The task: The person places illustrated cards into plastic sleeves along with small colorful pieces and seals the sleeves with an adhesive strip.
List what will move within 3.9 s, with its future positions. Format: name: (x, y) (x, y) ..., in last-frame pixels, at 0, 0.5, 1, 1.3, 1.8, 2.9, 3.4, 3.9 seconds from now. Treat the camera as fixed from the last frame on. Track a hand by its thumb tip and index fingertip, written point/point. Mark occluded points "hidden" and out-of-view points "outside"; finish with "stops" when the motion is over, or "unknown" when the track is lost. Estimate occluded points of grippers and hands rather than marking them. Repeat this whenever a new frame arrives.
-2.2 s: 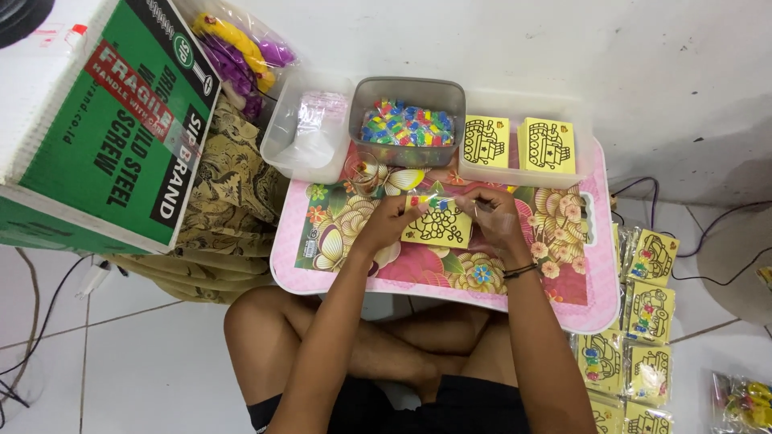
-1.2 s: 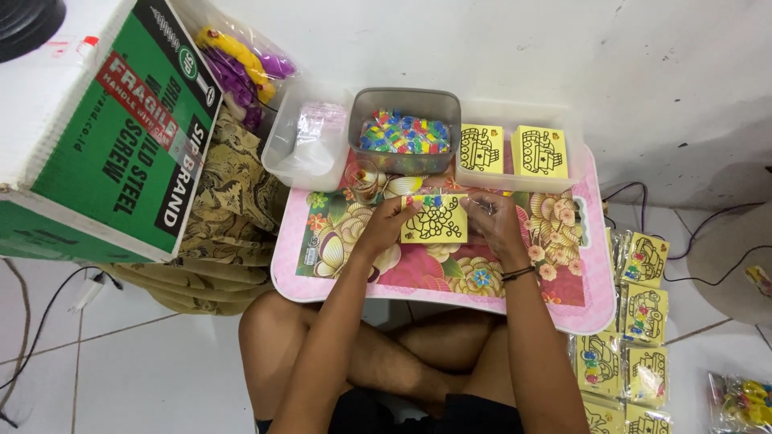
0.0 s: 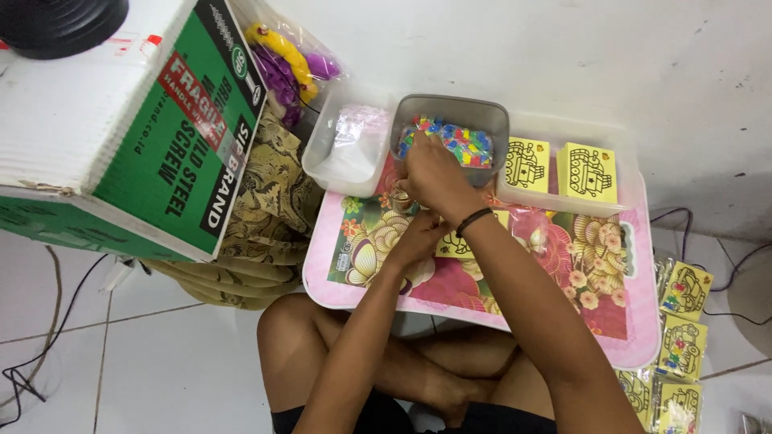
yellow grape-picture card in clear sleeve with colorful pieces: (464, 237) (482, 230) (482, 231) (470, 229) (468, 229) (468, 229) (469, 226) (470, 214)
left hand: (451, 225)/(449, 235) (444, 230)/(447, 232) (448, 226)/(450, 233) (455, 218)/(458, 223) (452, 210)/(456, 217) (451, 210)/(455, 218) (450, 210)/(454, 218) (449, 204)/(454, 212)
right hand: (399, 186)/(415, 166) (396, 187)/(410, 176) (402, 174)/(404, 174) (497, 173)/(500, 173) (571, 228)/(575, 228) (487, 242)/(490, 231) (496, 228)/(490, 224) (591, 213)/(531, 188)

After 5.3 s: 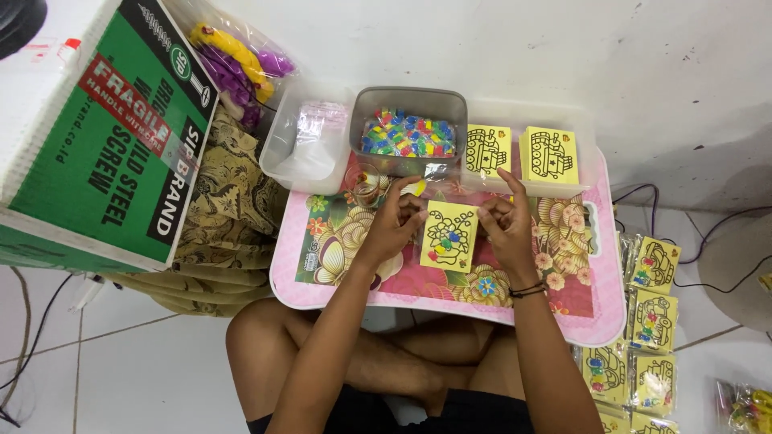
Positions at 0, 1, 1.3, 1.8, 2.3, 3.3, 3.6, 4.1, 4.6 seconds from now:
yellow grape-picture card in clear sleeve with colorful pieces: (448, 236) (446, 235) (440, 237) (442, 240) (439, 237) (447, 230) (449, 225) stops
left hand: (423, 212)/(418, 179) (420, 208)/(420, 189) (418, 206)/(415, 183) (423, 210)/(425, 192) (422, 206)/(424, 200) (424, 210)/(421, 190) stops
right hand: (482, 209)/(502, 171) (475, 215)/(478, 190) (471, 220)/(475, 190) (468, 219)/(469, 197) (467, 220)/(467, 216) (474, 208)/(481, 186) (474, 210)/(484, 182) (472, 213)/(483, 181) (470, 209)/(468, 202)

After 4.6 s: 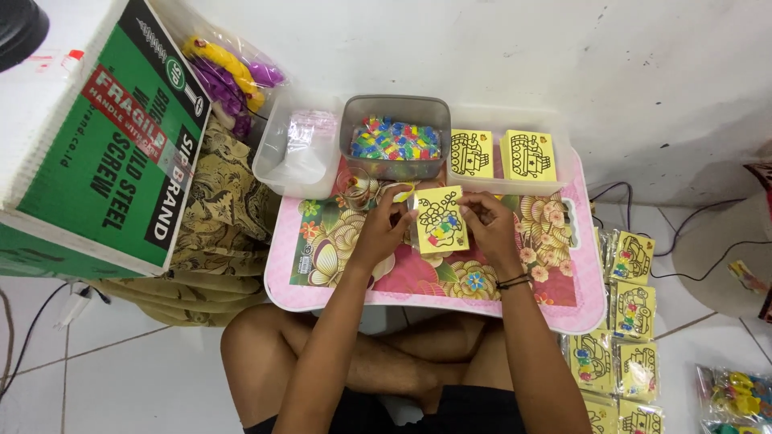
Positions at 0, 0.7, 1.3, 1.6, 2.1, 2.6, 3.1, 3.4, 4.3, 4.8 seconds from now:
yellow grape-picture card in clear sleeve with colorful pieces: (440, 219) (549, 246) (665, 286) (662, 322) outside (641, 427) (643, 419) (666, 368) hidden hidden
left hand: (413, 211)/(412, 190) (408, 219)/(413, 197) (406, 213)/(406, 196) (402, 213)/(402, 195) (407, 216)/(406, 196) (407, 214)/(407, 197) (410, 215)/(410, 199) (412, 216)/(413, 197) (400, 217)/(400, 206) (396, 212)/(391, 224)
right hand: (458, 208)/(456, 202) (574, 247)/(581, 237) (694, 295)/(697, 286) (693, 327)/(693, 316) outside/(685, 431) (658, 433)/(671, 421) (633, 426)/(631, 406) (669, 387)/(678, 362) (353, 164)/(341, 159) (302, 169)/(304, 161)

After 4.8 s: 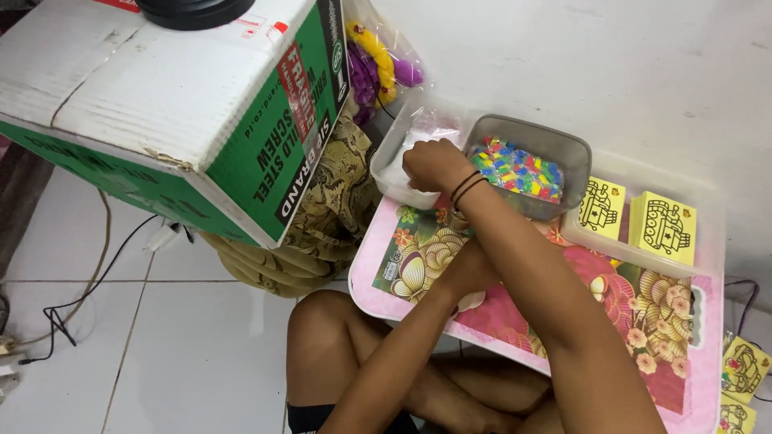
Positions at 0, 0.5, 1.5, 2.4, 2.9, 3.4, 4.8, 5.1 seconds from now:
clear plastic sleeve: (428, 142) (425, 142) (544, 272) (533, 291) (537, 292) (536, 291) (539, 289) (541, 287)
left hand: (510, 265)/(499, 274) (510, 263)/(505, 269) (509, 254)/(532, 246) (526, 275)/(531, 273) (527, 274)/(521, 274) (530, 271)/(522, 276) (523, 275)/(526, 272) (523, 273)/(523, 271)
right hand: (413, 182)/(417, 174) (413, 181)/(415, 176) (580, 279)/(594, 270) (563, 277)/(564, 276) (579, 273)/(573, 277) (574, 279)/(569, 266) (618, 284)/(572, 257) (639, 299)/(578, 258)

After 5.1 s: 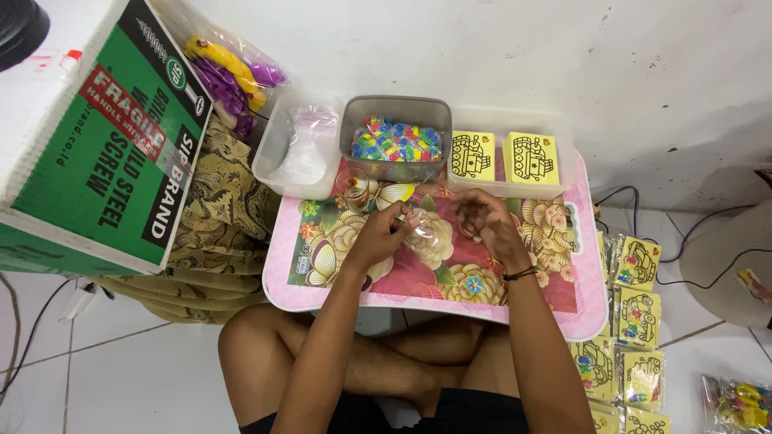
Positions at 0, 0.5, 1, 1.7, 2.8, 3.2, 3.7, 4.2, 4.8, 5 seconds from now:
clear plastic sleeve: (427, 231) (429, 232) (424, 229) (418, 235) (414, 237) (414, 236) (416, 237) (419, 238) (412, 246) (409, 247)
yellow ship-picture card: (473, 156) (473, 156) (473, 156) (473, 156) (472, 146) (488, 137) (495, 192) (501, 197) (490, 199) (479, 200)
left hand: (412, 225)/(412, 223) (418, 232)/(418, 241) (419, 231)/(412, 235) (416, 230)/(412, 233) (414, 232)/(410, 233) (414, 231)/(410, 234) (414, 232)/(411, 239) (415, 237)/(413, 236) (413, 234)/(416, 237) (414, 238)/(414, 243)
right hand: (495, 215)/(454, 198) (449, 218)/(449, 213) (466, 205)/(457, 205) (491, 158)/(494, 161) (486, 150)/(494, 157) (501, 141)/(508, 130) (514, 199)/(541, 187) (519, 198)/(545, 187) (478, 216)/(526, 177) (479, 217)/(512, 188)

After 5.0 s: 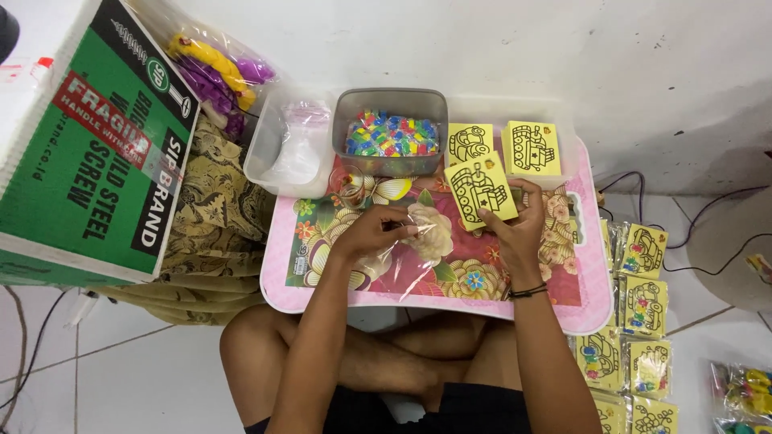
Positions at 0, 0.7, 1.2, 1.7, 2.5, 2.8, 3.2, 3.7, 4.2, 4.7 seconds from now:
clear plastic sleeve: (410, 241) (411, 230) (411, 229) (413, 227) (413, 226) stops
yellow ship-picture card: (480, 190) (472, 207) (474, 201) (469, 204) (468, 202) (466, 205) (464, 207) (472, 201) (465, 209) (461, 210)
right hand: (481, 208)/(515, 176) (488, 205)/(513, 174) (489, 202)/(519, 173) (486, 205)/(510, 175) (485, 203)/(510, 176) (482, 206)/(506, 177) (483, 204)/(500, 172) (488, 203)/(513, 177) (481, 208)/(504, 179) (480, 206)/(499, 178)

